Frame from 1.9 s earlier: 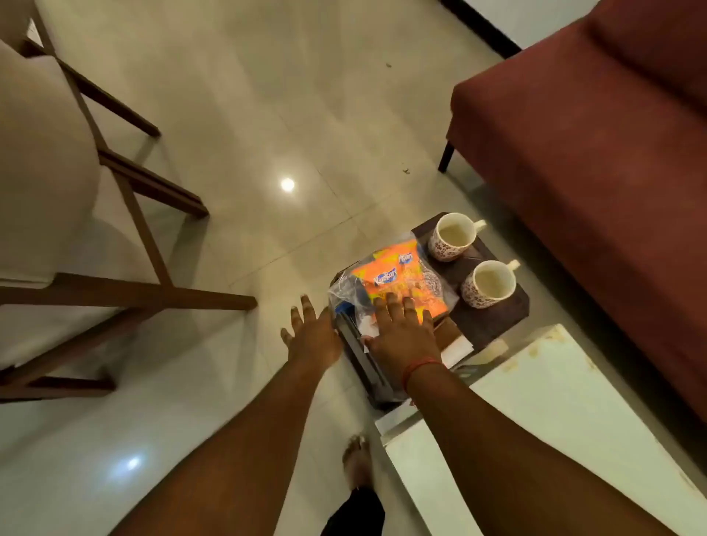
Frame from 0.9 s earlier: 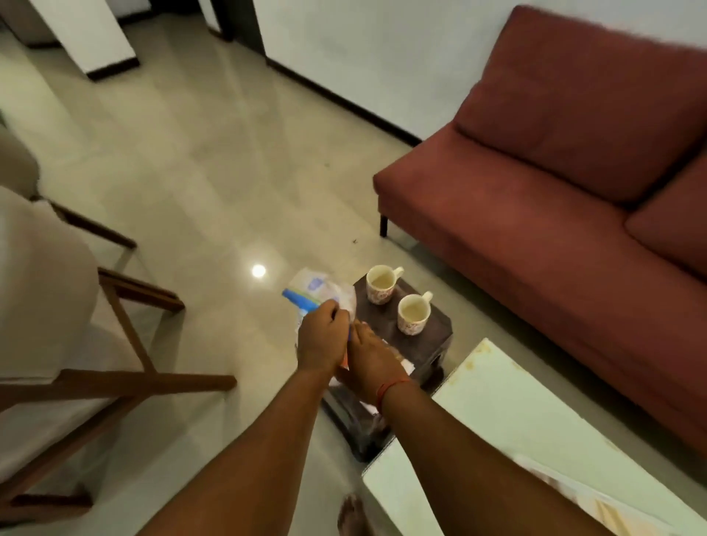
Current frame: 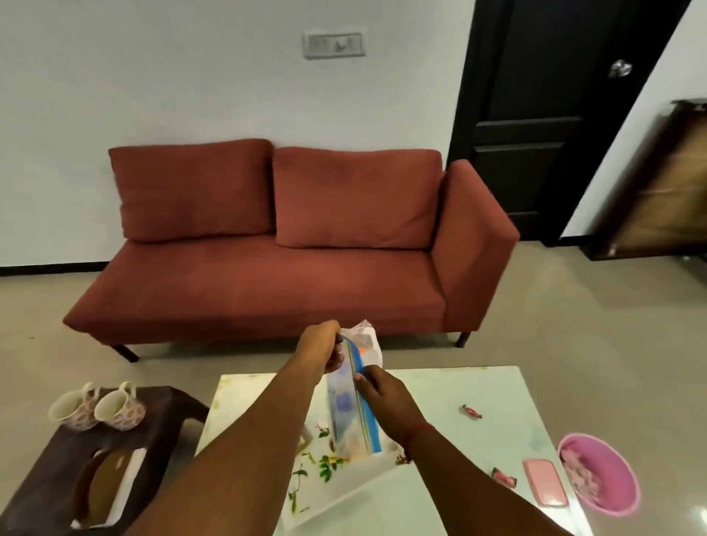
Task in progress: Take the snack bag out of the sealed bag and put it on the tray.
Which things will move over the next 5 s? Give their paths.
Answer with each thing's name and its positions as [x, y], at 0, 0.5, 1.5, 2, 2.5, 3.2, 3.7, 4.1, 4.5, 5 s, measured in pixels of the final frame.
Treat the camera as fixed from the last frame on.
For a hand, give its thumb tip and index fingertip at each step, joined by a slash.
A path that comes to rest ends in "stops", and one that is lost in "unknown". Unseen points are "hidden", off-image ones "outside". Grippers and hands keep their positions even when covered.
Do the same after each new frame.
clear zip bag with blue seal: [353, 392] [340, 379] [337, 382] [396, 372] [409, 367] [288, 416] [245, 441] [272, 442] [362, 406] [395, 377]
orange Kurkure snack packet: hidden hidden hidden hidden hidden [371, 393] [329, 461] [332, 490] stops
orange Kurkure snack packet: hidden hidden hidden hidden hidden [272, 428] [233, 457] [259, 451] [331, 416] [361, 414]
left hand: [338, 335]/[342, 341] [343, 342]/[349, 355] [336, 348]/[344, 355] [349, 340]/[353, 344] [362, 340]/[365, 339] [239, 408]/[243, 415] [198, 443]/[201, 444] [230, 430]/[235, 430] [306, 386]/[310, 382] [335, 365]/[337, 363]
right hand: [354, 378]/[354, 387] [355, 357]/[352, 359] [348, 357]/[338, 359] [450, 346]/[445, 340] [391, 385]/[393, 388] [395, 383]/[385, 376] [325, 454]/[324, 446] [352, 435]/[343, 425] [323, 422]/[315, 404] [362, 389]/[358, 376]

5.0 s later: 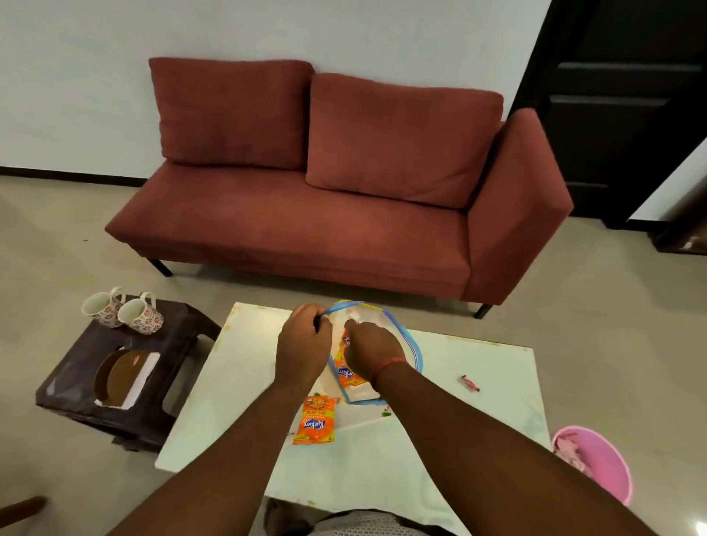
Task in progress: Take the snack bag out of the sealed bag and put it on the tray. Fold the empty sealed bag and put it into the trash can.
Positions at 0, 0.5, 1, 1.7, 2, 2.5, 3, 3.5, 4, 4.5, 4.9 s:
clear zip bag with blue seal: [381, 337] [278, 348] [235, 363] [305, 359] [385, 365] [392, 374] [270, 375] [218, 373] [241, 369] [332, 347] [403, 294]
orange Kurkure snack packet: [349, 365] [358, 324] [343, 399] [339, 402] stops
orange Kurkure snack packet: hidden [284, 364] [240, 383] [297, 367] [384, 357] [389, 360] [325, 338] [330, 380] [323, 389] stops
left hand: [321, 313]/[326, 312] [229, 334]/[232, 336] [191, 348]/[193, 350] [269, 328]/[276, 326] [338, 318]/[343, 313] [346, 326]/[348, 319] [220, 352]/[226, 356] [178, 355]/[183, 359] [206, 345]/[211, 347] [312, 316]/[315, 316] [383, 314]/[399, 313]
right hand: [350, 342]/[349, 328] [372, 328]/[369, 330] [341, 396]/[337, 392] [311, 354]/[306, 353] [353, 391]/[356, 373] [368, 365]/[366, 362] [340, 326]/[334, 326] [326, 370]/[326, 367] [314, 372]/[315, 378] [356, 337]/[349, 332] [393, 327]/[386, 315]

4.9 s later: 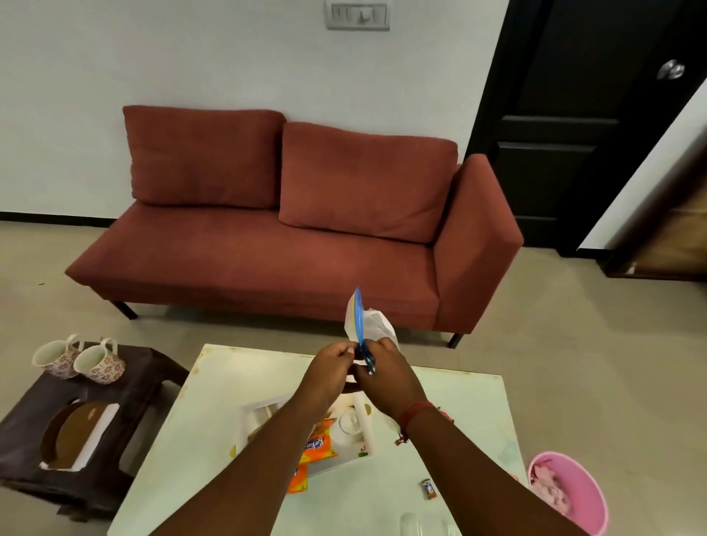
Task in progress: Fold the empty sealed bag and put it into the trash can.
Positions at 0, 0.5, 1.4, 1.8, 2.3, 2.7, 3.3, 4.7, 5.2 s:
clear zip bag with blue seal: [368, 329] [364, 369] [320, 321] [323, 335] [352, 324] [368, 329] [393, 368] [548, 395] [566, 472]
left hand: [349, 349]/[365, 348] [324, 351]/[320, 340] [237, 287]/[231, 272] [256, 304]/[258, 294] [325, 279]/[311, 243] [337, 306]/[334, 299] [347, 347]/[365, 343] [596, 389]/[585, 365] [610, 458]/[602, 444]
right hand: [359, 362]/[353, 351] [381, 341]/[372, 331] [349, 322]/[347, 315] [349, 328]/[348, 316] [351, 300]/[346, 303] [379, 304]/[374, 302] [454, 345]/[436, 345] [600, 435]/[611, 380] [612, 492]/[604, 460]

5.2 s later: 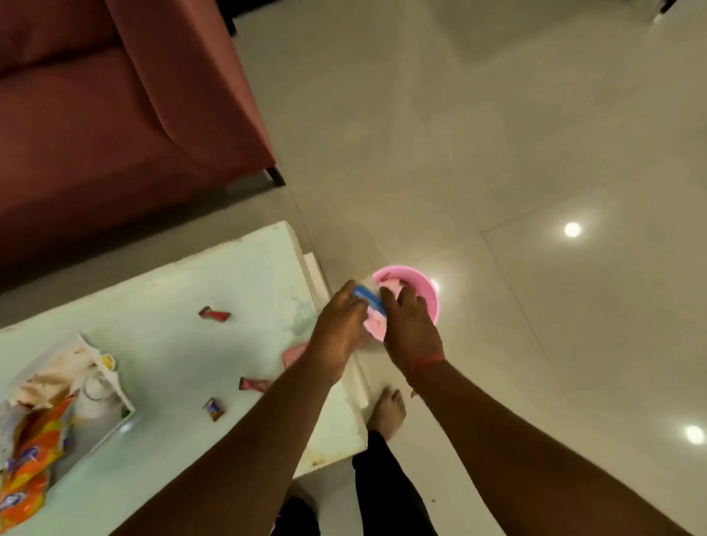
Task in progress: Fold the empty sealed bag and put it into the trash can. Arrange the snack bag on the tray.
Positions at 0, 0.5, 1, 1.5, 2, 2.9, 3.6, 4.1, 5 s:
clear zip bag with blue seal: [372, 302] [392, 300] [392, 300] [392, 300] [392, 300] hidden hidden hidden hidden
orange Kurkure snack packet: [31, 451] [31, 451] [31, 451] [31, 451] [31, 451] [31, 451] [31, 451] [31, 451] [68, 412]
orange Kurkure snack packet: [9, 440] [9, 440] [9, 440] [9, 440] [9, 440] outside [66, 347] stops
left hand: [364, 304]/[363, 284] [370, 339]/[352, 305] [283, 361]/[261, 314] outside outside outside [51, 382]/[65, 367] outside/[2, 399] [75, 433]/[69, 404]
right hand: [393, 326]/[385, 289] [383, 318]/[410, 293] [308, 342]/[338, 298] outside/[12, 431] outside outside [74, 326]/[86, 330] [57, 423]/[67, 412] [100, 387]/[104, 383]

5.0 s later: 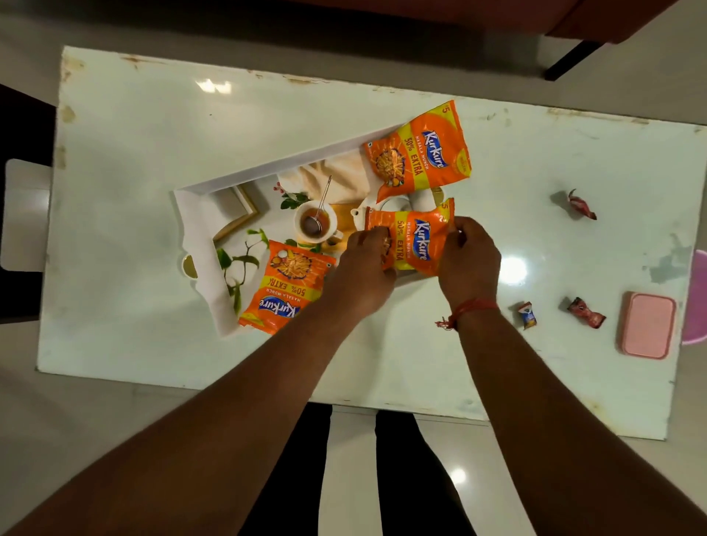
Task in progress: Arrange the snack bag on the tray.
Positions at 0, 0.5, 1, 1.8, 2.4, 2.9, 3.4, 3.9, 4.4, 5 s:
orange Kurkure snack packet: [287, 290] [287, 290] [287, 290] [295, 289] [342, 237] [375, 197] [386, 194] [383, 189] [387, 200] [387, 200]
orange Kurkure snack packet: [410, 238] [428, 231] [435, 236] stops
left hand: [394, 266]/[386, 226] [417, 259]/[408, 234] [346, 234]/[348, 216] [283, 259]/[274, 263] [317, 257]/[311, 252] [364, 233]/[369, 203] [369, 222]/[369, 195] [316, 221]/[315, 196] [179, 245]/[154, 199] [144, 270]/[108, 222]
right hand: [457, 228]/[444, 223] [476, 207]/[471, 206] [380, 214]/[390, 183] [344, 223]/[355, 185] [359, 251]/[361, 235] [414, 183]/[417, 182] [428, 178]/[438, 175] [352, 220]/[364, 190] [227, 243]/[246, 190] [184, 266]/[206, 204]

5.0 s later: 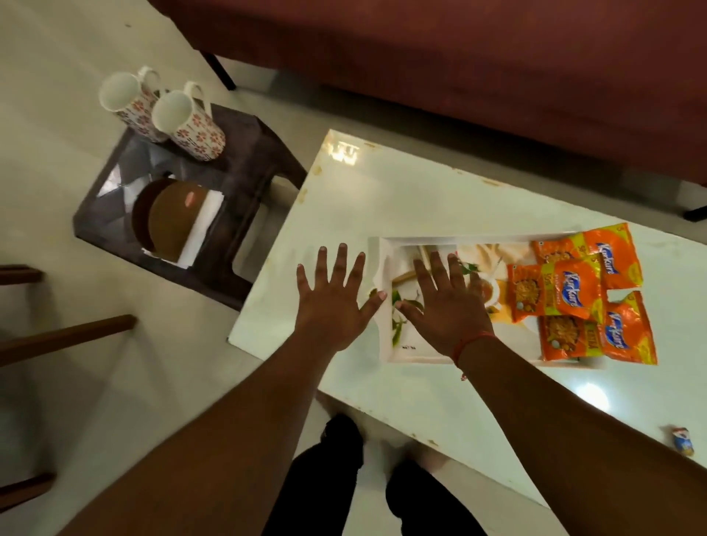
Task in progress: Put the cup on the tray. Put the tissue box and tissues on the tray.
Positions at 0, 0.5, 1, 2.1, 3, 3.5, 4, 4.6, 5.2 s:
white mug with red floral pattern: [135, 105] [135, 105] [135, 105] [214, 96] [475, 267] stops
white mug with red floral pattern: [189, 125] [189, 125] [189, 125] [246, 135] [481, 326] [476, 325] [474, 325] [490, 329] [490, 329]
left hand: [380, 293]/[358, 253] [286, 235]/[277, 192] [139, 110]/[128, 70] [214, 125]/[220, 84] [466, 287]/[509, 272] [459, 280]/[504, 271] [462, 277]/[509, 267] [428, 260]/[437, 218] [148, 169]/[153, 141]
right hand: [401, 298]/[421, 258] [304, 235]/[328, 197] [159, 126]/[181, 88] [215, 150]/[222, 104] [462, 335]/[497, 295] [462, 329]/[501, 292] [461, 329]/[503, 293] [415, 293]/[462, 264] [171, 212]/[216, 183]

